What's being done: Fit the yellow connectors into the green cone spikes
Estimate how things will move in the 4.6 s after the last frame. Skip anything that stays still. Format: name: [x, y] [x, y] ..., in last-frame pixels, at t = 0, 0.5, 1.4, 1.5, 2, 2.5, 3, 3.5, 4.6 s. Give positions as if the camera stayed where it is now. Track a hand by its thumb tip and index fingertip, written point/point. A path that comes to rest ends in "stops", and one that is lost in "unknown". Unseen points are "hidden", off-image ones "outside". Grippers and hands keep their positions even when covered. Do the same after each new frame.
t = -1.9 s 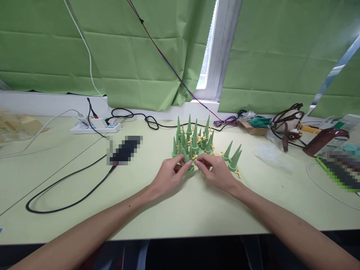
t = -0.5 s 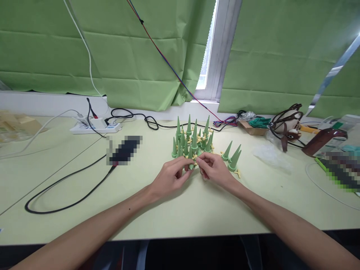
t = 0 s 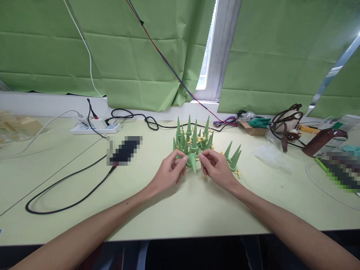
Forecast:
green cone spike: [192, 161] [193, 169] [191, 167] [191, 168] [193, 172] [192, 165] [191, 165] [190, 162] [196, 164]
left hand: [188, 157]/[187, 163] [195, 163]/[194, 171] [192, 172]/[192, 165] [190, 173]/[192, 165] [186, 174]/[195, 167] [188, 170]/[187, 160] [194, 162]/[189, 175] [195, 169]/[189, 172] [191, 163]/[187, 175]

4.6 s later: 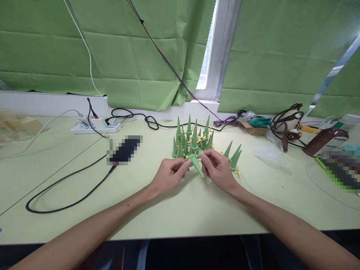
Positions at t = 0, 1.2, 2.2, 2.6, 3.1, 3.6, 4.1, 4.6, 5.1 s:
left hand: [191, 162]/[187, 175] [190, 172]/[190, 163] [193, 163]/[185, 177] [195, 169]/[189, 173] [191, 170]/[195, 163] [191, 166]/[188, 173] [189, 162]/[187, 175] [197, 167]/[190, 170] [188, 169]/[192, 165]

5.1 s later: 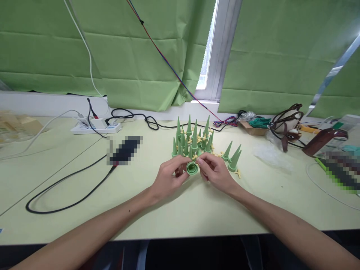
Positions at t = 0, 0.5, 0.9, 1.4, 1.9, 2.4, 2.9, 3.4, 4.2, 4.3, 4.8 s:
green cone spike: [192, 168] [192, 167] [192, 167] [191, 165] [190, 161] [191, 162] [194, 172] [193, 170] stops
left hand: [188, 169]/[193, 165] [187, 170]/[190, 163] [185, 169]/[190, 161] [188, 165]/[187, 159] [192, 171]/[188, 159] [193, 174]/[188, 155] [188, 171]/[197, 168] [189, 169]/[189, 163] [188, 167]/[189, 158] [190, 166]/[188, 156] [193, 167]/[191, 154]

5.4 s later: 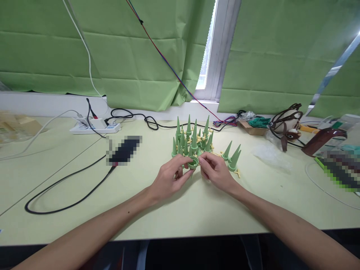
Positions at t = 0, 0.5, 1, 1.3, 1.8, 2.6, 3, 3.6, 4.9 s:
left hand: [191, 171]/[193, 163] [194, 169]/[192, 159] [187, 158]/[191, 160] [190, 162]/[191, 160] [192, 172]/[192, 157] [192, 172]/[187, 147] [191, 170]/[196, 166] [192, 166]/[187, 174] [195, 169]/[189, 168]

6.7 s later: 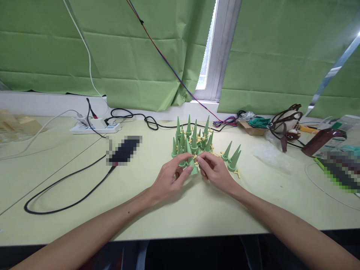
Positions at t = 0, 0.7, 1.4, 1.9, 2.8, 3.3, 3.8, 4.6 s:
green cone spike: [192, 162] [192, 160] [192, 165] [194, 161] [195, 169] [194, 169] [192, 165] [190, 163]
left hand: [191, 168]/[192, 158] [193, 170]/[192, 158] [191, 170]/[195, 165] [191, 167]/[187, 169] [195, 165]/[190, 173] [189, 170]/[192, 167] [188, 169]/[186, 165] [193, 166]/[189, 173]

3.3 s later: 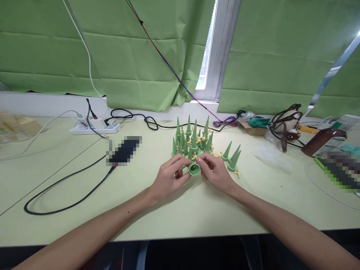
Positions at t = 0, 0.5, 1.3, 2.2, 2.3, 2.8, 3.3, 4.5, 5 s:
green cone spike: [194, 170] [192, 166] [190, 164] [190, 165] [189, 164] [189, 160] [188, 163] stops
yellow connector: [197, 160] [197, 160] [195, 160] [195, 158] [194, 158] [193, 164] [193, 167] stops
left hand: [189, 170]/[192, 167] [188, 169]/[186, 165] [193, 166]/[189, 173] [191, 169]/[196, 165] [190, 168]/[195, 165] [192, 165]/[190, 163] [192, 162]/[189, 163] [193, 165]/[190, 164] [192, 166]/[189, 164]

